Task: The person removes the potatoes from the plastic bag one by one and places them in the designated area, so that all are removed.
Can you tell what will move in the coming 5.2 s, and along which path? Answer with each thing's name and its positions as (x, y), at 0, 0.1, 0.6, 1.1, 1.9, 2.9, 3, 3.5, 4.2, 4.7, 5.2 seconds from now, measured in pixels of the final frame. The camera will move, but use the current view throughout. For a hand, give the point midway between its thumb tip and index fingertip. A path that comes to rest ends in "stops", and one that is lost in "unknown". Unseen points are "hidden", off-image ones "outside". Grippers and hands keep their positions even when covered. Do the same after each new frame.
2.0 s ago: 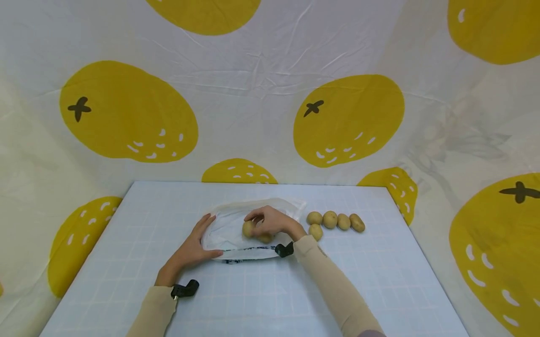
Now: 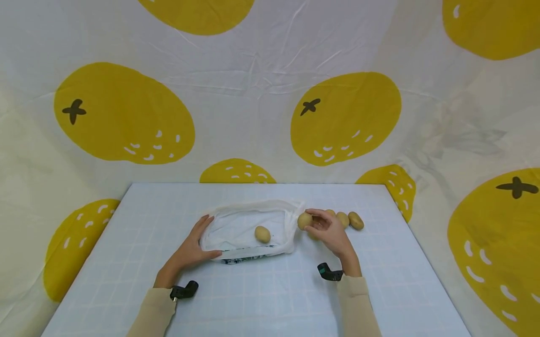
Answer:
round yellow potato: (305, 221) (304, 223) (306, 227) (313, 229) (323, 231) (328, 234) stops
right hand: (305, 222) (305, 224) (307, 228) (313, 229) (324, 230) (329, 235) (329, 234) (329, 233) (330, 233) (330, 233) (323, 221)

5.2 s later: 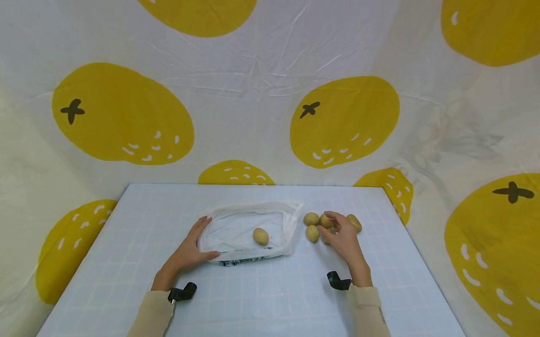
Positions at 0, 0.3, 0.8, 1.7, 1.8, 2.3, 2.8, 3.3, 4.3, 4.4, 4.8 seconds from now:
oval yellow potato: (261, 236) (261, 236) (261, 236) (261, 236) (261, 236) (261, 236) (259, 237) (260, 236) (277, 219) (283, 219) (302, 223)
right hand: (322, 223) (306, 216) (284, 211) (255, 215) (254, 218) (254, 231) (254, 236) (254, 236) (273, 220) (280, 220) (300, 223)

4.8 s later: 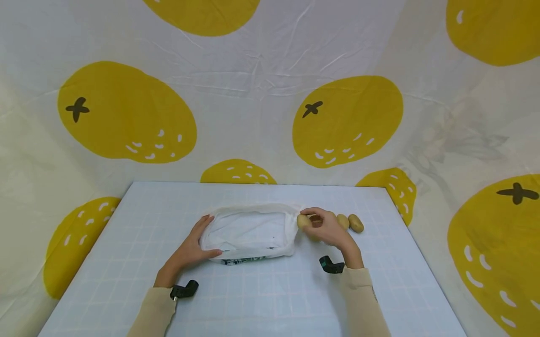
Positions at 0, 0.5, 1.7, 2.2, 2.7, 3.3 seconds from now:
oval yellow potato: (304, 223) (321, 226) (344, 233) (348, 237) stops
right hand: (302, 222) (319, 225) (343, 230) (348, 234) stops

